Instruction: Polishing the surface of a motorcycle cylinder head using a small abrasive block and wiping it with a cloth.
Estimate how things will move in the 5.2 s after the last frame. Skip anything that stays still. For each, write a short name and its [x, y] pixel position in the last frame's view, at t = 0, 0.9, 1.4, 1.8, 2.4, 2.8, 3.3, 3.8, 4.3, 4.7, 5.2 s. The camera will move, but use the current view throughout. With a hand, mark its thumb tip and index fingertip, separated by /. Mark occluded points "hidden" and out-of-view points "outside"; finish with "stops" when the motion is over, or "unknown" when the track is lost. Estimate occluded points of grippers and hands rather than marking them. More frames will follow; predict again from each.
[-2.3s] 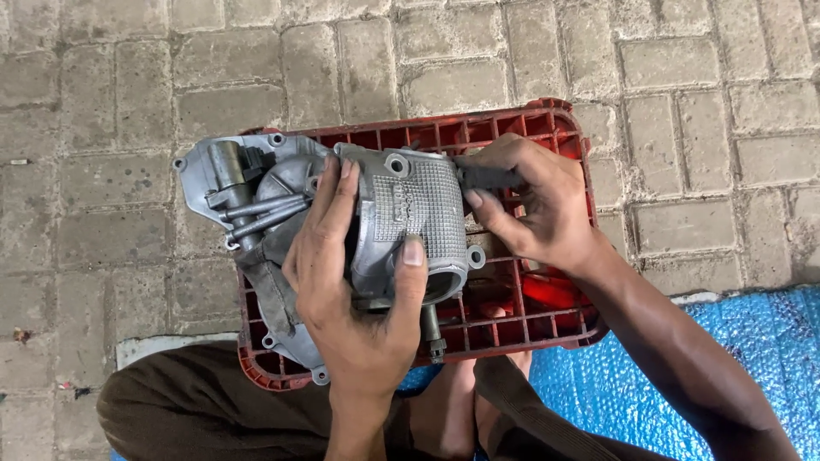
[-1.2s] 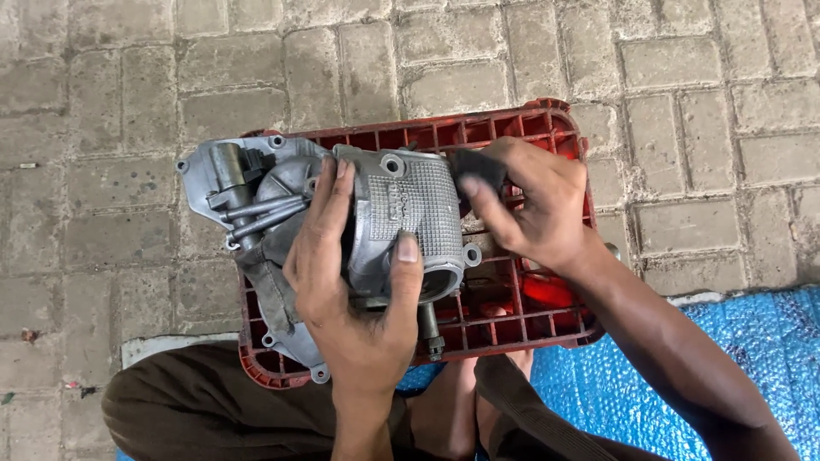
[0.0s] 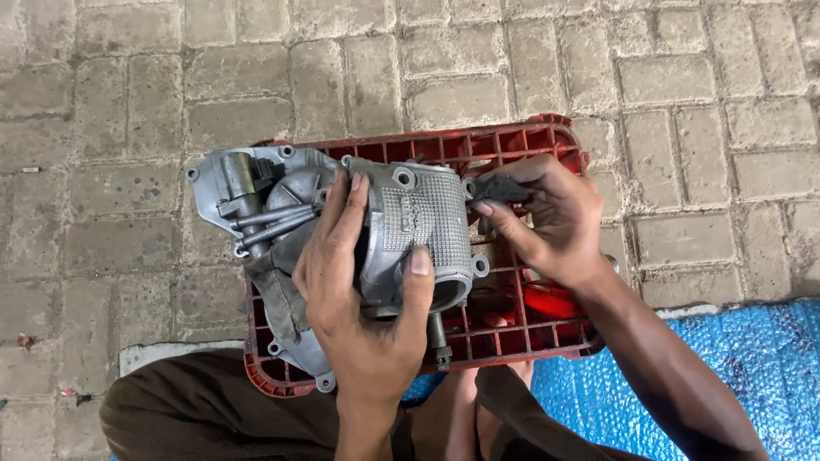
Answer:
silver motorcycle cylinder head: [413, 241] [408, 245] [413, 241] [407, 240] [441, 238] [459, 211] [467, 203] [467, 203] [472, 199] stops
small dark abrasive pad: [498, 190] [502, 179] [501, 174] [516, 227] [556, 209] [580, 205] [531, 250] [541, 234] [542, 237] [528, 277] [511, 326]
left hand: [426, 260]/[360, 188] [407, 264]/[352, 198] [404, 257]/[387, 241] [403, 235]/[382, 230] [390, 243]/[393, 253] [408, 213]/[411, 226] [495, 235]/[374, 170] [516, 242]/[406, 169] [518, 239]/[413, 164] stops
right hand: [481, 209]/[498, 187] [490, 187]/[504, 174] [486, 186]/[494, 170] [510, 236]/[502, 213] [546, 219]/[549, 205] [575, 211]/[596, 200] [527, 286]/[521, 260] [531, 263]/[537, 226] [536, 248]/[543, 247] [532, 313]/[534, 292] [512, 327]/[510, 320]

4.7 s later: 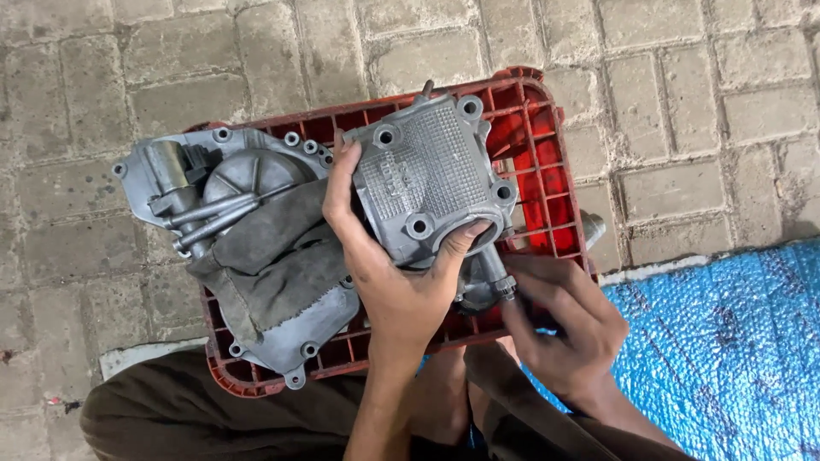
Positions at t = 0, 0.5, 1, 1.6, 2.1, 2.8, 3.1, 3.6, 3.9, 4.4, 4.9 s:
small dark abrasive pad: [506, 260] [491, 312] [491, 302] hidden hidden hidden [491, 300] [479, 293] [483, 288] [473, 285] [481, 279]
right hand: [512, 298]/[512, 276] [493, 313]/[489, 307] [495, 302]/[494, 304] [498, 300]/[499, 299] [503, 319]/[506, 307] [502, 308]/[507, 300] [495, 306]/[496, 300] [488, 325]/[481, 297] [484, 324]/[484, 290] [445, 323]/[469, 268] [451, 346]/[485, 275]

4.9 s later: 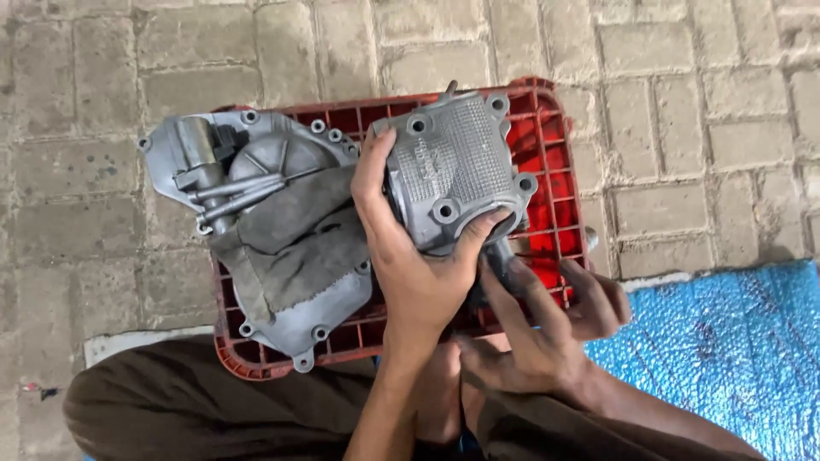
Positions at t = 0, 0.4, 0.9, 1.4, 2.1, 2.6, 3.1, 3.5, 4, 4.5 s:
silver motorcycle cylinder head: [452, 175] [450, 176] [452, 177] [451, 178] [448, 185] [446, 179] [438, 185] [440, 182] [441, 181] [434, 182]
small dark abrasive pad: [487, 275] [482, 281] [489, 273] [485, 283] [480, 282] [485, 268] [479, 268] [477, 268] [470, 276] [467, 265]
left hand: [501, 213]/[391, 140] [500, 213]/[385, 145] [506, 215]/[386, 138] [504, 214]/[388, 139] [491, 346]/[482, 311] [521, 330]/[489, 270] [531, 346]/[483, 272] [542, 361]/[483, 281] [554, 373]/[479, 293] [539, 341]/[472, 262]
right hand: [455, 342]/[492, 271] [462, 336]/[480, 275] [463, 331]/[485, 268] [476, 344]/[486, 282] [489, 315]/[481, 284] [521, 285]/[522, 272] [505, 295]/[514, 272] [508, 293]/[513, 267] [502, 292]/[509, 266] [496, 295]/[504, 279]

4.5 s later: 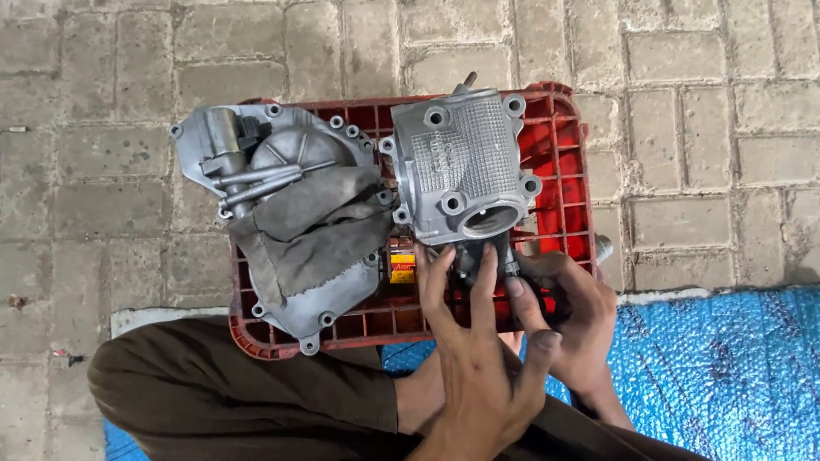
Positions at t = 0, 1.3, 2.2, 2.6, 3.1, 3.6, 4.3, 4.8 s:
small dark abrasive pad: [487, 256] [494, 257] [496, 255] [495, 254] [492, 256] [509, 263] [504, 272] [517, 266]
left hand: [551, 331]/[492, 254] [565, 350]/[498, 259] [573, 343]/[491, 254] [577, 350]/[489, 256] [560, 343]/[493, 252] [574, 366]/[522, 272] [584, 382]/[510, 284] [578, 379]/[512, 267]
right hand: [513, 288]/[522, 273] [523, 288]/[528, 268] [516, 289]/[520, 280] [516, 288]/[521, 275] [514, 290]/[520, 275] [546, 292]/[535, 266] [539, 282]/[532, 260] [535, 284]/[527, 263]

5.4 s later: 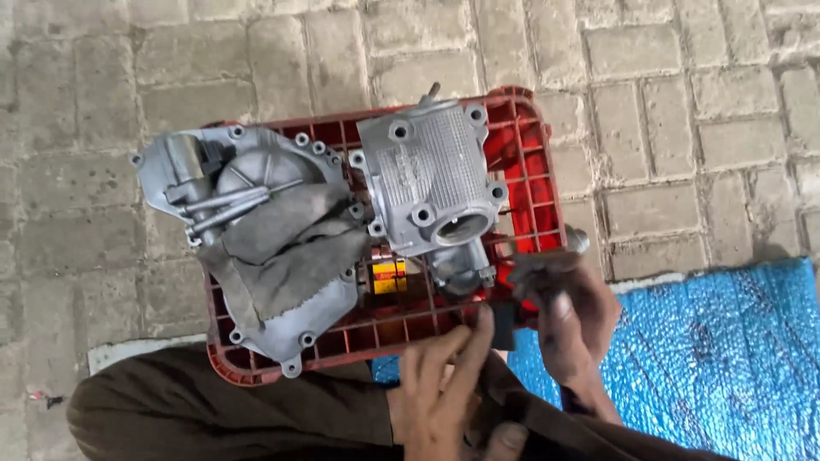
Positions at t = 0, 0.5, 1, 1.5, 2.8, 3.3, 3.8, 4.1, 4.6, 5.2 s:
silver motorcycle cylinder head: [427, 182] [427, 182] [427, 182] [427, 182] [427, 182] [428, 191] [433, 187] [432, 185] [436, 195] [481, 255]
small dark abrasive pad: [536, 284] [520, 288] [464, 270] [469, 271] [466, 269] [465, 272] [467, 271] [509, 258] [525, 252] [577, 242]
left hand: [524, 423]/[487, 322] [482, 364]/[460, 298] [412, 313]/[361, 261] [381, 299]/[352, 268] [414, 295]/[343, 253] [436, 256]/[323, 166] [447, 244]/[337, 152] [453, 230]/[344, 148] [433, 236]/[334, 152] [399, 259]/[395, 217]
right hand: [560, 297]/[536, 266] [531, 302]/[537, 291] [488, 283]/[483, 254] [489, 280]/[481, 264] [495, 286]/[486, 257] [495, 288]/[486, 259] [490, 288]/[486, 255] [526, 258]/[526, 262] [549, 250]/[546, 255] [551, 252]/[566, 250]

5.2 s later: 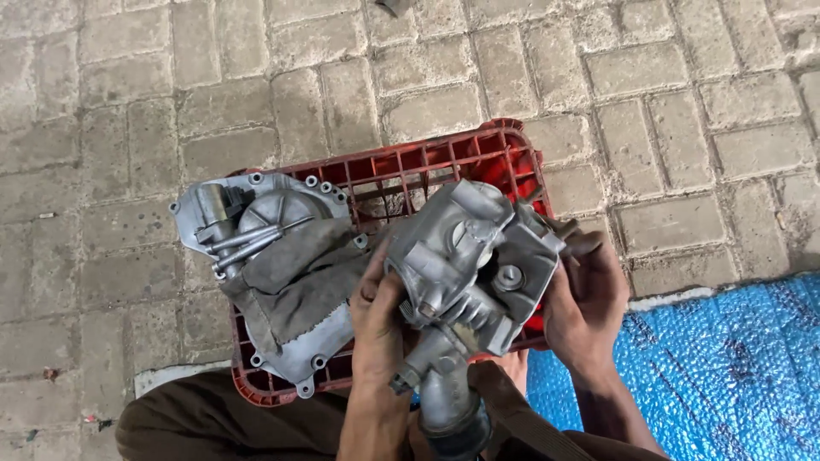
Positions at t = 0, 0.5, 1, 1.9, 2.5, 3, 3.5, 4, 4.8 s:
small dark abrasive pad: [566, 252] [559, 262] [553, 273] [554, 269] [609, 275] [494, 331] [498, 323] [495, 324] [503, 324]
left hand: [399, 275]/[397, 236] [397, 270]/[423, 256] [408, 273]/[419, 243] [353, 319]/[340, 299] [351, 339]/[338, 329] [445, 428]/[369, 322] [469, 438]/[400, 277] [463, 443]/[424, 304] [452, 445]/[428, 303]
right hand: [543, 263]/[556, 261] [521, 289]/[554, 229] [519, 282]/[548, 230] [525, 276]/[553, 240] [610, 295]/[631, 281] [537, 342]/[500, 325] [524, 312]/[517, 326] [520, 317]/[512, 307] [520, 312]/[509, 343]

